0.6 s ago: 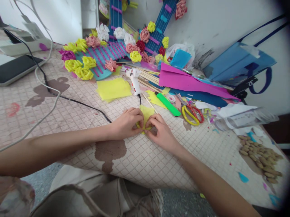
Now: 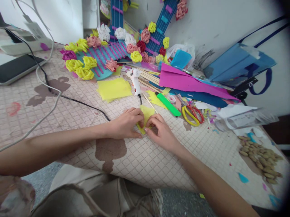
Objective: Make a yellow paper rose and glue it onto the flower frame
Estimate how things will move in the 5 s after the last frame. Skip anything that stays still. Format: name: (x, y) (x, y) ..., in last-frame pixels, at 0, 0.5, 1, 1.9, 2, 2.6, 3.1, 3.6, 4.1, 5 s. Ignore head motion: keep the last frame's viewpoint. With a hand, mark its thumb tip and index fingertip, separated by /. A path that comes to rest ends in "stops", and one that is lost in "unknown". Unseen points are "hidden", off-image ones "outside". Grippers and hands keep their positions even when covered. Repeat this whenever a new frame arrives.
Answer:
small yellow paper sheet: (146, 118) (146, 118) (146, 117) (146, 119) (146, 119) (144, 123) (143, 123) (146, 110) (152, 124) (148, 125)
left hand: (141, 137)/(142, 128) (139, 122)/(140, 123) (143, 129)/(143, 131) (143, 125)/(142, 122) (139, 121)/(141, 121) (139, 118)/(142, 112) (135, 117)/(142, 109) (145, 112)/(144, 103) (151, 118)/(152, 110) (147, 110)/(146, 108)
right hand: (146, 130)/(147, 128) (144, 131)/(147, 128) (150, 129)/(149, 127) (162, 118)/(159, 118) (161, 116)/(159, 116) (150, 113)/(152, 113) (146, 113)/(145, 109) (156, 109)/(157, 110) (163, 118)/(163, 109) (160, 126)/(154, 124)

